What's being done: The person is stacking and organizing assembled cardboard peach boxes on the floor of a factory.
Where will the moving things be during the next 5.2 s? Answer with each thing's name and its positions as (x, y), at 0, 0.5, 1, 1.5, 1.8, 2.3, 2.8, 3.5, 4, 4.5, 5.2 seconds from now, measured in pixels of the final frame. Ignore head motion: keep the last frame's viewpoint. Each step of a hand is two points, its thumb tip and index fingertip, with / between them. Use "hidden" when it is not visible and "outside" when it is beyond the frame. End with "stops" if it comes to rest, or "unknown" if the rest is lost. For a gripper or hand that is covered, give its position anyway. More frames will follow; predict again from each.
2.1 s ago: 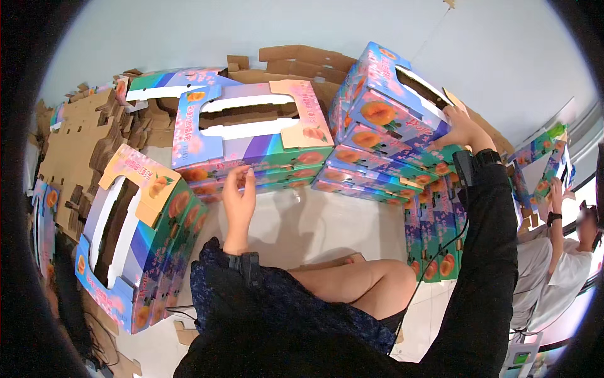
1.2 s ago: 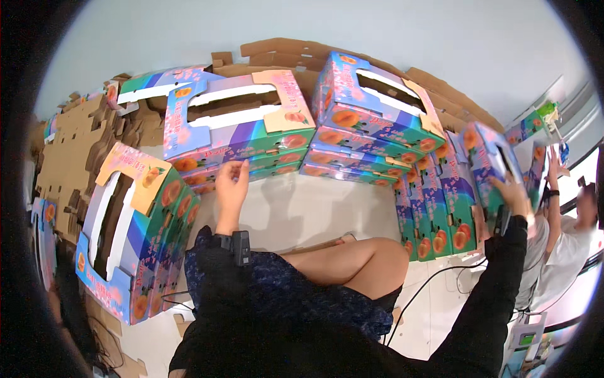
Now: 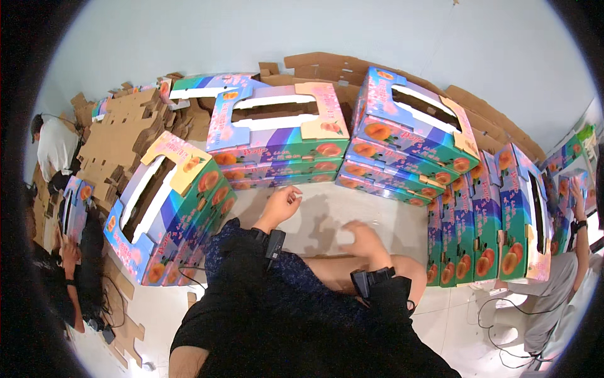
left hand: (300, 199)/(299, 193) (309, 221)/(311, 214) (304, 220)/(307, 215) (305, 221)/(306, 217) (306, 221)/(306, 218) (306, 224)/(305, 221) (302, 227)/(300, 225) (318, 220)/(318, 215) (329, 221)/(328, 212) (324, 220)/(323, 211) (324, 218)/(322, 210)
right hand: (338, 239)/(344, 225) (333, 238)/(339, 224) (390, 217)/(394, 205) (524, 234)/(537, 219) (522, 238)/(533, 216) (519, 238)/(531, 213) (489, 236)/(507, 206) (321, 259)/(327, 250) (321, 263)/(325, 258) (375, 197)/(385, 187) (429, 173)/(427, 180)

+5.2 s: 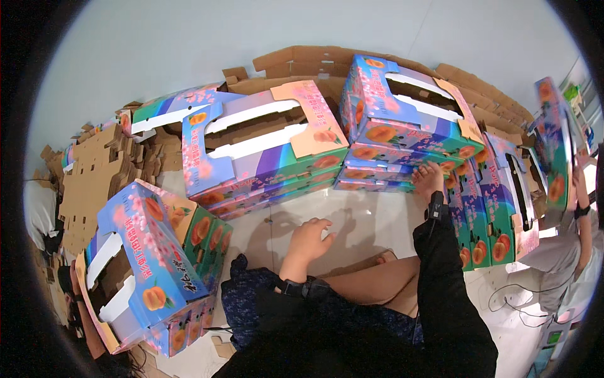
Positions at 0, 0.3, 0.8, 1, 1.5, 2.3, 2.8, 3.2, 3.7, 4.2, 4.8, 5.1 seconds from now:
colorful cardboard peach box: (140, 265) (140, 265) (140, 265) (140, 265) (140, 265) (129, 277) (145, 253) (368, 236) (374, 242) (376, 247) (375, 244) (395, 241)
left hand: (333, 234)/(329, 225) (332, 233)/(328, 224) (337, 225)/(335, 214) (325, 216)/(325, 201) (218, 305)/(216, 304) (151, 273)/(153, 259) (203, 345)/(198, 323) (264, 343)/(267, 330) (283, 329)/(269, 279) (278, 360)/(246, 289) (262, 373)/(250, 307) (332, 347)/(290, 301)
right hand: (431, 161)/(429, 168) (427, 163)/(425, 169) (445, 181)/(437, 178) (432, 234)/(418, 232) (416, 227)/(406, 226) (413, 239)/(407, 236) (405, 244)/(400, 241) (450, 315)/(422, 262) (425, 324)/(426, 264) (386, 337)/(392, 291) (417, 310)/(390, 273) (371, 322)/(374, 289)

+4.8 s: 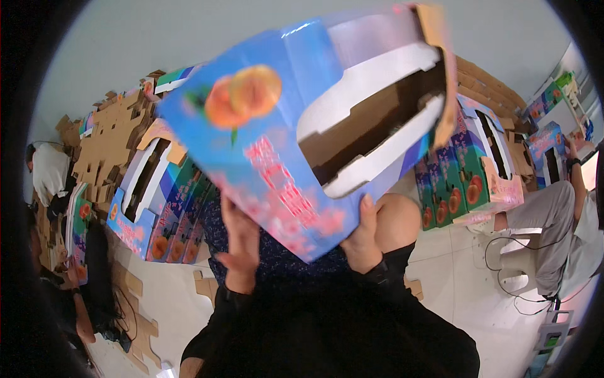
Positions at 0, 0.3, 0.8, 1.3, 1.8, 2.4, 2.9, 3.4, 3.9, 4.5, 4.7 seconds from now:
colorful cardboard peach box: (321, 128) (344, 138) (339, 142) (309, 164) (353, 118) (517, 127) (501, 136) (497, 138) (492, 140) stops
colorful cardboard peach box: (151, 194) (151, 194) (151, 194) (151, 194) (151, 194) (151, 194) (151, 194) (151, 194) (151, 194) (157, 185) (158, 182)
left hand: (215, 246)/(223, 190) (288, 246)/(259, 201) (254, 227)/(248, 195) (188, 221)/(198, 195) (179, 227)/(196, 178) (169, 220)/(181, 190) (165, 221)/(175, 201) (162, 216)/(158, 209) (162, 201)/(141, 189) (174, 209)/(140, 190) (172, 202)/(139, 183)
right hand: (365, 197)/(344, 173) (324, 214)/(331, 189) (442, 207)/(408, 182) (430, 223)/(414, 210) (454, 210)/(445, 191) (541, 176)/(528, 162) (505, 203)/(522, 174) (512, 195)/(525, 180) (437, 164)/(437, 135) (336, 213)/(334, 197) (329, 211)/(328, 196)

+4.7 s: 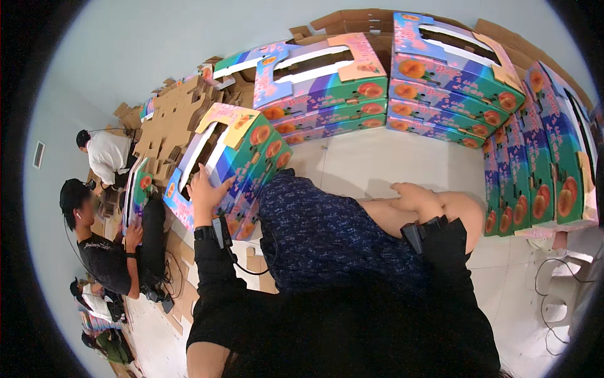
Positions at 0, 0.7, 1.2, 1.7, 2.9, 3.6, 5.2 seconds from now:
colorful cardboard peach box: (215, 165) (190, 136) (304, 60) (303, 61) (323, 60) (317, 59) (309, 59)
colorful cardboard peach box: (255, 177) (255, 177) (255, 177) (255, 177) (255, 177) (255, 177) (223, 172)
left hand: (232, 182)/(199, 164) (221, 151)/(179, 137) (297, 94)/(284, 58) (326, 87)/(301, 58) (346, 76)/(324, 56) (352, 83)/(326, 56) (258, 192)/(230, 170)
right hand: (390, 202)/(392, 186) (389, 206)/(391, 194) (382, 207)/(386, 196) (380, 208)/(384, 200) (380, 211)/(382, 205) (381, 203)/(383, 191) (396, 203)/(403, 191)

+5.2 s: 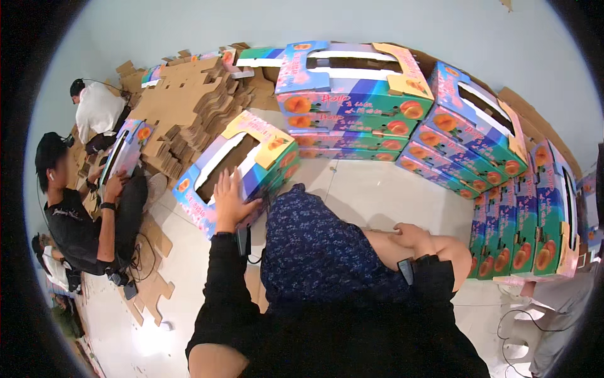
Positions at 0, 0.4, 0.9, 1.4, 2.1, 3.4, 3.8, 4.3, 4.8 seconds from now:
colorful cardboard peach box: (236, 172) (237, 172) (216, 180) (281, 167) (375, 204) (495, 101) stops
colorful cardboard peach box: (281, 180) (281, 180) (281, 180) (281, 180) (281, 180) (281, 180) (281, 180) (241, 182) (236, 183)
left hand: (259, 199)/(234, 168) (254, 194)/(233, 171) (238, 216)/(215, 188) (281, 252)/(255, 206) (366, 278)/(383, 246) (329, 202)/(320, 206) (330, 201)/(321, 205) (247, 210)/(225, 195) (244, 219)/(220, 199)
right hand: (393, 237)/(398, 226) (387, 235)/(393, 228) (384, 235)/(389, 227) (385, 236)/(390, 208) (409, 263)/(405, 238) (533, 136)/(510, 142) (528, 136)/(509, 141) (498, 265)/(484, 268) (496, 264)/(484, 265)

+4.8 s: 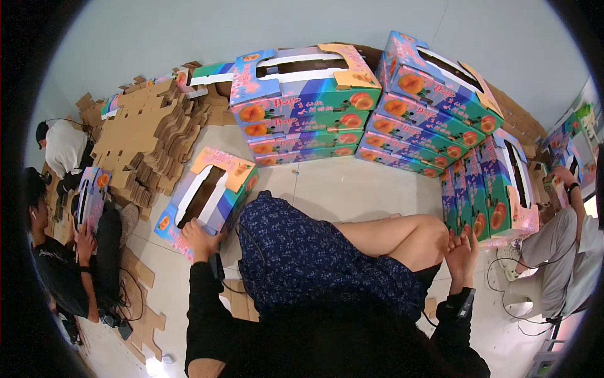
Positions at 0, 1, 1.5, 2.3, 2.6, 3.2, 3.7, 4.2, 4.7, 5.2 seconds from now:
colorful cardboard peach box: (206, 201) (295, 204) (346, 183) (565, 183) (565, 191) (528, 175) stops
colorful cardboard peach box: (91, 200) (91, 200) (91, 200) (206, 193) (207, 193) (206, 194) (216, 203) (218, 202) (218, 196) (216, 194)
left hand: (220, 235)/(194, 219) (243, 262)/(241, 254) (267, 236)/(279, 229) (209, 224)/(193, 210) (211, 217)/(198, 199) (222, 228)/(203, 201) (234, 238)/(214, 213) (236, 233)/(215, 209) (223, 214)/(196, 201) (218, 213)/(205, 203)
right hand: (474, 231)/(463, 234) (387, 260)/(380, 222) (412, 251)/(412, 224) (551, 276)/(552, 252) (561, 258)/(554, 235) (550, 221)/(538, 220) (551, 226)/(543, 219) (550, 213)/(559, 222) (496, 200)/(505, 190) (464, 176)/(467, 159)

